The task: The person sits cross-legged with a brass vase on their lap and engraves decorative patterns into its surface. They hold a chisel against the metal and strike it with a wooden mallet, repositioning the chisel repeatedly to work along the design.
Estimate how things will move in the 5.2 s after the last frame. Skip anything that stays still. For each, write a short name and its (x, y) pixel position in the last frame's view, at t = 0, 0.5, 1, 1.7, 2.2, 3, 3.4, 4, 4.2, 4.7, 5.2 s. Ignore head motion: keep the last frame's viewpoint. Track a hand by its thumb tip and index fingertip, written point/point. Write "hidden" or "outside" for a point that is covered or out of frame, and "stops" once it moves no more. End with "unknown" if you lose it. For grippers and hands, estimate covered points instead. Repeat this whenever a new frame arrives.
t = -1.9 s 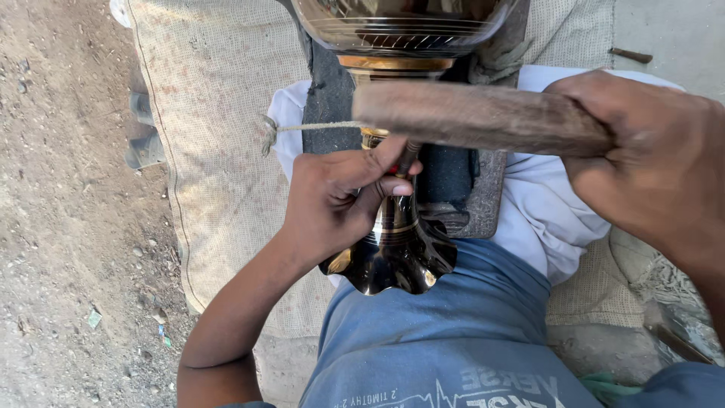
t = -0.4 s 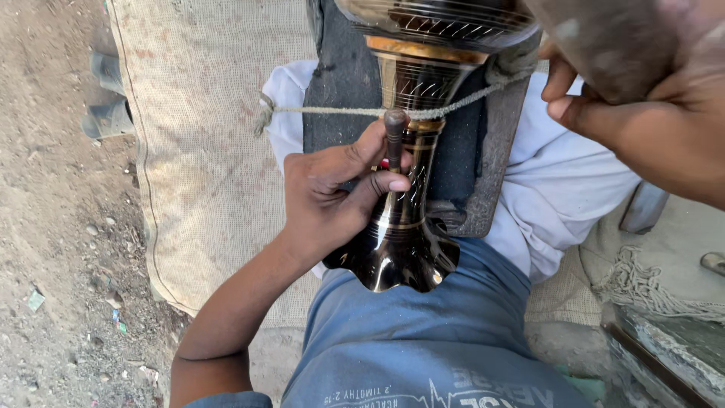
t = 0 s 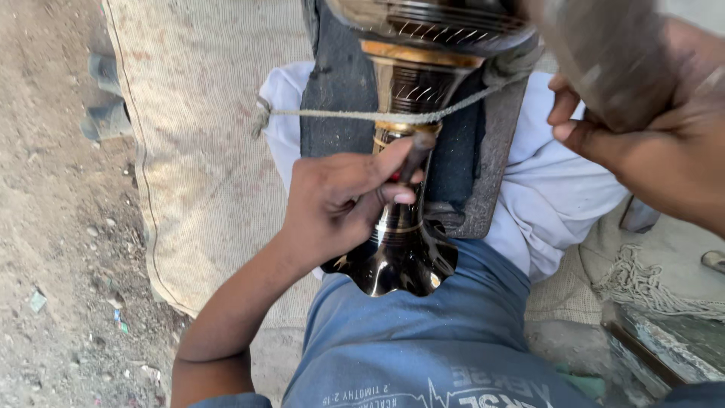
wooden mallet stick: (606, 54) (530, 208) (518, 130) (481, 93) (496, 36) (522, 55) (505, 87) (564, 92) (523, 70) (520, 52) (609, 76)
small metal chisel: (412, 161) (441, 203) (422, 152) (395, 153) (377, 152) (387, 155) (414, 164) (418, 161) (393, 160) (401, 154) (433, 161)
left hand: (394, 191)/(416, 147) (399, 210)/(453, 199) (405, 180)/(430, 145) (401, 181)/(403, 131) (389, 189)/(381, 127) (388, 186)/(391, 138) (406, 198)/(420, 150) (388, 189)/(424, 147) (399, 190)/(405, 145) (406, 185)/(407, 132) (399, 197)/(442, 153)
right hand: (564, 128)/(560, 104) (550, 190)/(573, 184) (560, 155)/(571, 132) (563, 125)/(545, 95) (552, 105)/(532, 59) (564, 124)/(532, 78) (602, 142)/(572, 109) (557, 151)/(543, 124) (562, 143)/(536, 112) (576, 114)/(568, 51) (550, 159)/(554, 121)

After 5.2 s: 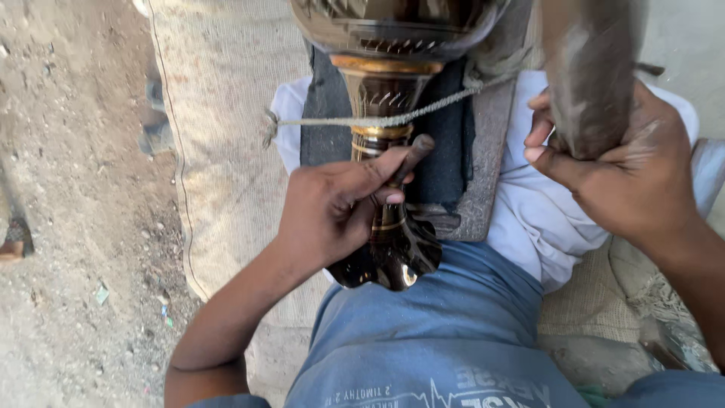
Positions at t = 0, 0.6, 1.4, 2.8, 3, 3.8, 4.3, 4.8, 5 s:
wooden mallet stick: (589, 68) (507, 161) (492, 86) (554, 82) (595, 146) (478, 79) (521, 74) (664, 218) (662, 256)
small metal chisel: (409, 162) (436, 183) (392, 169) (426, 136) (454, 160) (395, 134) (420, 141) (448, 192) (451, 212)
left hand: (381, 198)/(413, 153) (376, 205)/(426, 177) (372, 193)/(391, 151) (386, 161)/(434, 133) (389, 173)/(433, 167) (382, 162)/(391, 113) (377, 174)/(417, 120) (396, 200)/(430, 193) (405, 210)/(451, 201)
right hand: (538, 157)/(536, 118) (517, 189)/(526, 168) (548, 129)/(542, 104) (552, 135)/(573, 92) (550, 168)/(572, 145) (550, 119)/(538, 91) (543, 138)/(547, 92) (559, 192)/(603, 180) (545, 194)/(594, 197)

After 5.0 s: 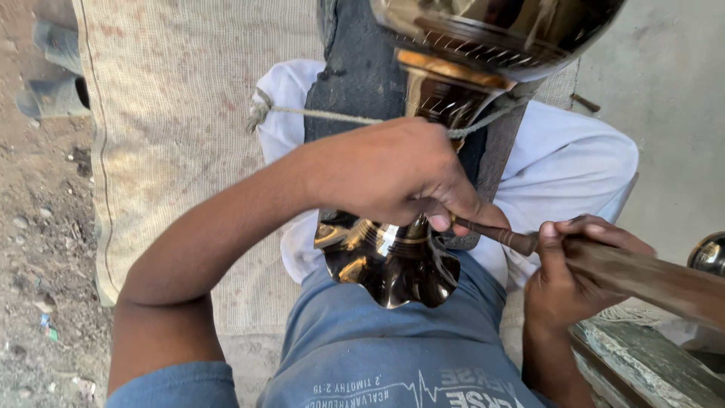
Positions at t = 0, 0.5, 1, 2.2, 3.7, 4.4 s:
wooden mallet stick: (646, 278) (579, 273) (616, 194) (561, 148) (541, 300) (488, 224)
small metal chisel: (495, 233) (485, 240) (467, 183) (483, 190) (344, 125) (339, 120)
black and gold brass vase: (445, 107) (445, 107) (445, 107) (445, 107) (446, 107) (421, 102)
left hand: (443, 227)/(496, 223) (444, 230)/(508, 237) (421, 197)/(481, 168) (407, 192)/(498, 173) (355, 155)/(338, 112) (363, 164)/(350, 111)
right hand: (546, 217)/(592, 225) (540, 222)/(583, 229) (573, 208)/(597, 198) (589, 176)/(602, 159) (456, 308)/(476, 254) (461, 260)/(470, 224)

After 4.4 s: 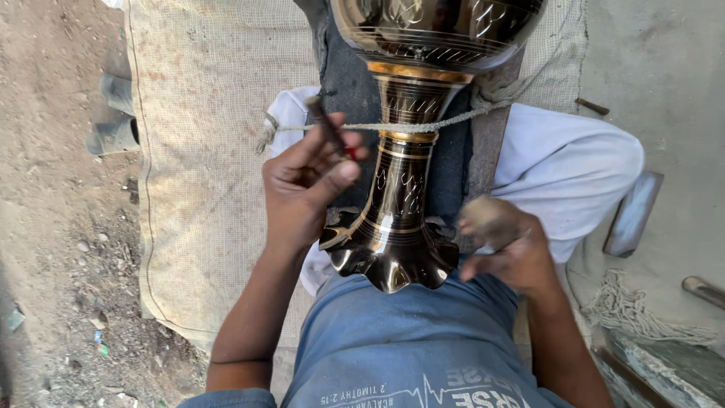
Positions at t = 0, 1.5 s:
wooden mallet stick: (489, 224) (559, 88)
small metal chisel: (330, 129) (403, 177)
left hand: (354, 168)/(340, 121) (399, 205)/(406, 161)
right hand: (465, 263)/(471, 226) (541, 153)/(544, 128)

